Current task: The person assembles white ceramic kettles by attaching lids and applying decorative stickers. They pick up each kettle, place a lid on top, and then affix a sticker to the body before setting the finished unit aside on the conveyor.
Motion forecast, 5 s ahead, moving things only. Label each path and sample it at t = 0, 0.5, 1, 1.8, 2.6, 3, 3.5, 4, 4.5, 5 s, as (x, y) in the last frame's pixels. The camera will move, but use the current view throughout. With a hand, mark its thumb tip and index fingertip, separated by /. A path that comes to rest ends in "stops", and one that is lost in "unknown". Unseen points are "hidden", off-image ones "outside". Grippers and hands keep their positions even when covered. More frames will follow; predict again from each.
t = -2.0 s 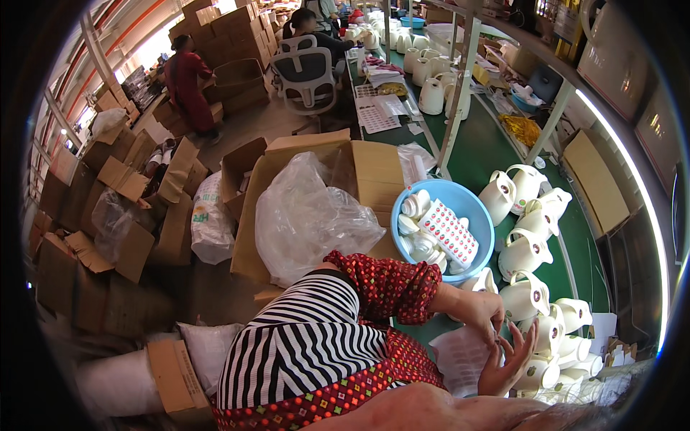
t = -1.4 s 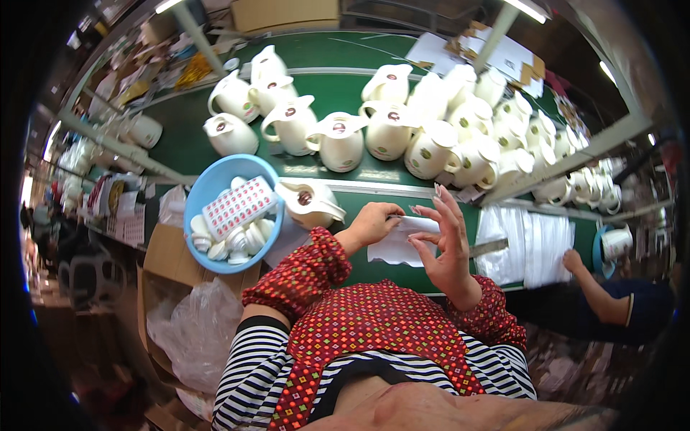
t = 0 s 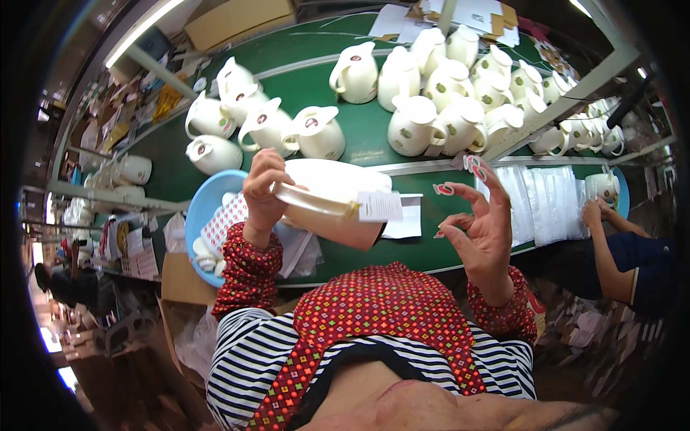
white kettle: (332, 201) (345, 232) (355, 242) (357, 242) (365, 126) stops
white kettle: (355, 73) (355, 73) (355, 73) (355, 73) (355, 73) (355, 73) (353, 71) (303, 85) (345, 238) (343, 240)
left hand: (303, 186)/(293, 179) (342, 179)/(343, 190) (370, 183)/(360, 197) (373, 185)/(359, 197) (381, 142)/(380, 138) (376, 141)/(388, 99) (349, 71)/(343, 71) (253, 73)/(277, 69) (322, 178)/(342, 177) (325, 176)/(343, 175)
right hand: (447, 227)/(479, 167) (390, 254)/(405, 175) (363, 263)/(361, 201) (354, 259)/(343, 211) (426, 249)/(474, 200) (431, 238)/(477, 197) (443, 243)/(480, 212) (419, 226)/(463, 174) (352, 273)/(344, 210) (347, 275)/(313, 232)

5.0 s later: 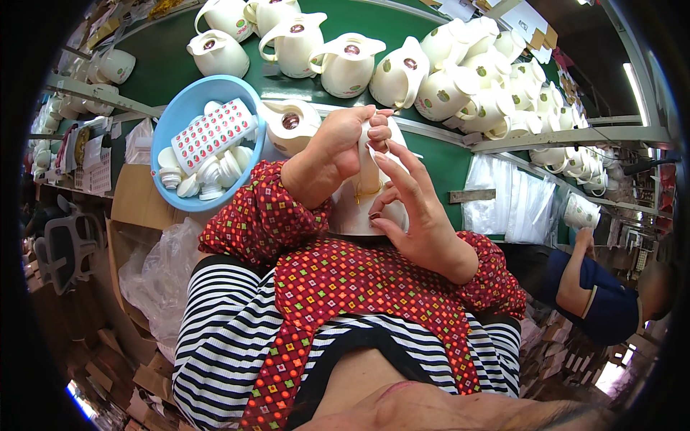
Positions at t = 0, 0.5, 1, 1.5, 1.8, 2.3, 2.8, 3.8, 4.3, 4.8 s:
white kettle: (369, 181) (377, 176) outside (387, 25) stops
white kettle: (347, 66) (347, 66) (347, 66) (347, 66) (347, 66) (354, 66) (373, 146) (347, 173) (345, 180) (343, 180)
left hand: (372, 104)/(390, 110) (378, 104)/(398, 109) outside/(409, 8) (383, 18)/(385, 38) (342, 35)/(348, 24) (362, 54)/(361, 61) (370, 87)/(380, 88) (351, 115)/(358, 113) stops
right hand: (380, 221)/(375, 159) (373, 201)/(420, 129) (422, 199)/(490, 154) (432, 202)/(484, 174) (430, 198)/(478, 165) (436, 186)/(470, 145) (379, 263)/(356, 172) (346, 250)/(329, 165) (359, 214)/(370, 146) (352, 214)/(362, 145)

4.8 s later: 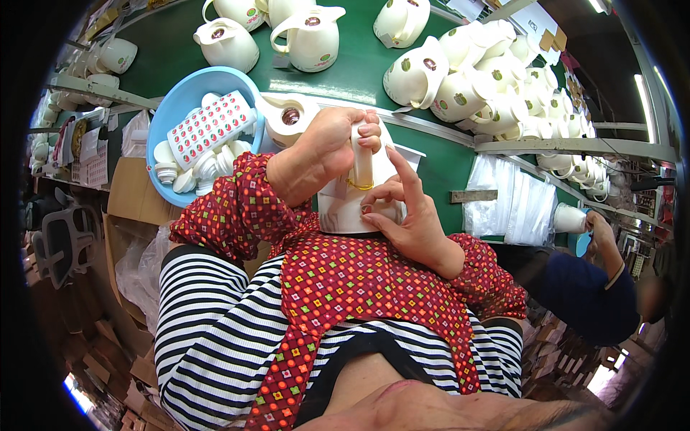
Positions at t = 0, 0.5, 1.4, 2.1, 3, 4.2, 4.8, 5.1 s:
white kettle: (359, 181) (393, 96) (380, 38) stops
white kettle: (312, 39) (312, 39) (312, 39) (368, 94) (353, 180) outside (359, 2) (359, 2)
folded sheet of red and green stickers: (410, 159) (410, 159) (410, 159) (410, 159) (410, 159) (410, 159) (372, 162) (375, 158)
left hand: (367, 115)/(376, 112) (386, 58)/(407, 58) (292, 36)/(273, 22) (372, 42)/(384, 37) (378, 120)/(381, 116) outside (349, 5)/(335, 9) (362, 139)/(347, 124)
right hand: (370, 219)/(386, 149) (399, 187)/(465, 128) (427, 184)/(443, 157) (320, 231)/(312, 208) (361, 220)/(364, 209) (392, 185)/(404, 167) (405, 146)/(399, 152) (401, 154)/(407, 151)

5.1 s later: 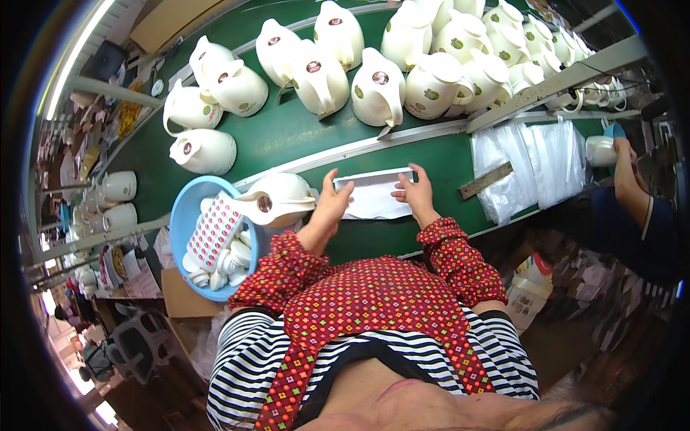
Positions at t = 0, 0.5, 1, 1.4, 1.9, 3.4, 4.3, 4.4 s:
folded sheet of red and green stickers: (374, 194) (381, 187) (362, 221) (304, 259) (283, 264) (344, 231) stops
left hand: (352, 183)/(336, 172) (353, 197)/(344, 181) (338, 239)/(326, 203) (280, 253)/(277, 244) (247, 253)/(262, 252) (291, 203)/(275, 192) (240, 190)/(257, 169) (238, 189)/(259, 172)
right hand: (400, 176)/(406, 168) (406, 186)/(403, 176) (351, 239)/(342, 218) (295, 255)/(295, 246) (267, 259)/(258, 257) (345, 236)/(353, 195) (334, 207)/(357, 147) (346, 178)/(386, 119)

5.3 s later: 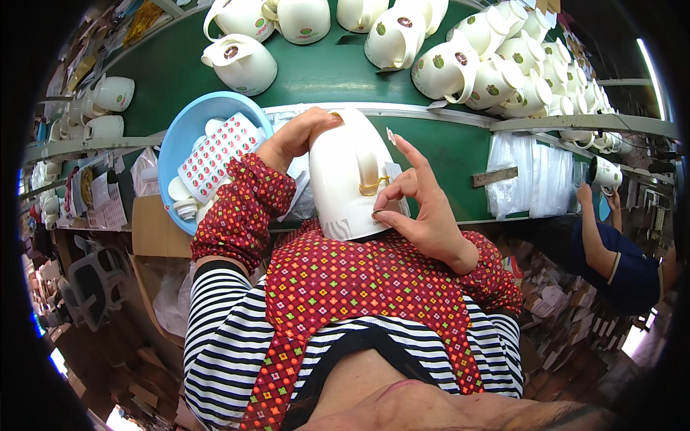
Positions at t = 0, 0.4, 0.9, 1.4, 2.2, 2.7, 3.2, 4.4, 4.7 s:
white kettle: (351, 176) (352, 177) (334, 52) (340, 51) stops
white kettle: (302, 17) (302, 17) (302, 17) (308, 16) (348, 104) (338, 189) (333, 195) (165, 54) (177, 70)
folded sheet of red and green stickers: (379, 184) (379, 184) (379, 184) (379, 184) (379, 184) hidden hidden (364, 182) (374, 165)
left hand: (336, 117)/(349, 128) (336, 119)/(349, 131) (342, 74)/(337, 58) (291, 7)/(283, 1) (326, 40)/(342, 42) (342, 127)/(345, 123) (338, 130)/(343, 125) (153, 67)/(162, 62) (166, 81)/(171, 79)
right hand: (379, 216)/(396, 139) (366, 213)/(414, 129) (390, 186)/(437, 125) (407, 177)/(416, 153) (331, 279)/(312, 256) (365, 237)/(359, 222) (345, 231)/(349, 218) (386, 180)/(388, 164) (401, 171)/(396, 161)

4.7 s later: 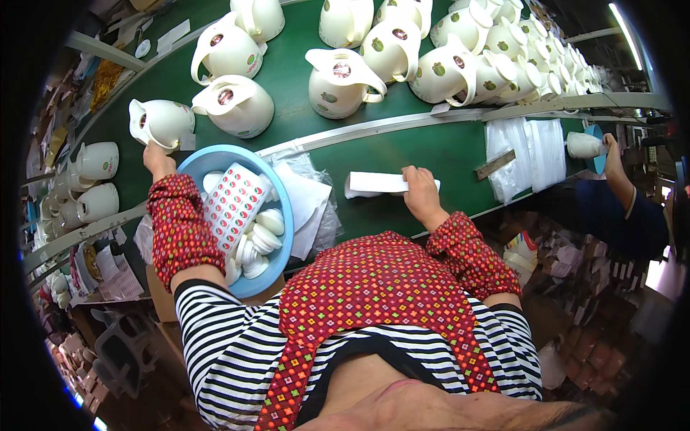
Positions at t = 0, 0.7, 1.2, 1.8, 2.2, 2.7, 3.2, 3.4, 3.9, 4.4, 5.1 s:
white kettle: (235, 106) (235, 106) (235, 106) (235, 106) (235, 106) (235, 106) (235, 106) (235, 106) (235, 106) (236, 108) (323, 235)
folded sheet of red and green stickers: (386, 184) (388, 193) (384, 247) (375, 250) (367, 282) (356, 285) (352, 287) (351, 274) (353, 204) (348, 219) (348, 219)
left hand: (153, 135)/(158, 132) (340, 232)/(333, 198) (332, 247)/(325, 227) (313, 227)/(317, 216) (326, 229)/(341, 225) (310, 219)/(330, 223) (301, 213)/(327, 218) (302, 208)/(326, 211) (336, 185)/(312, 169) (204, 81)/(212, 83) (305, 186)/(300, 183)
right hand: (413, 186)/(407, 178) (438, 217)/(450, 155) (426, 222)/(422, 203) (418, 192)/(425, 163) (348, 233)/(339, 214) (347, 242)/(336, 234) (354, 219)/(343, 186) (354, 214)/(341, 189) (378, 203)/(391, 157) (409, 203)/(438, 156) (368, 266)/(370, 176)

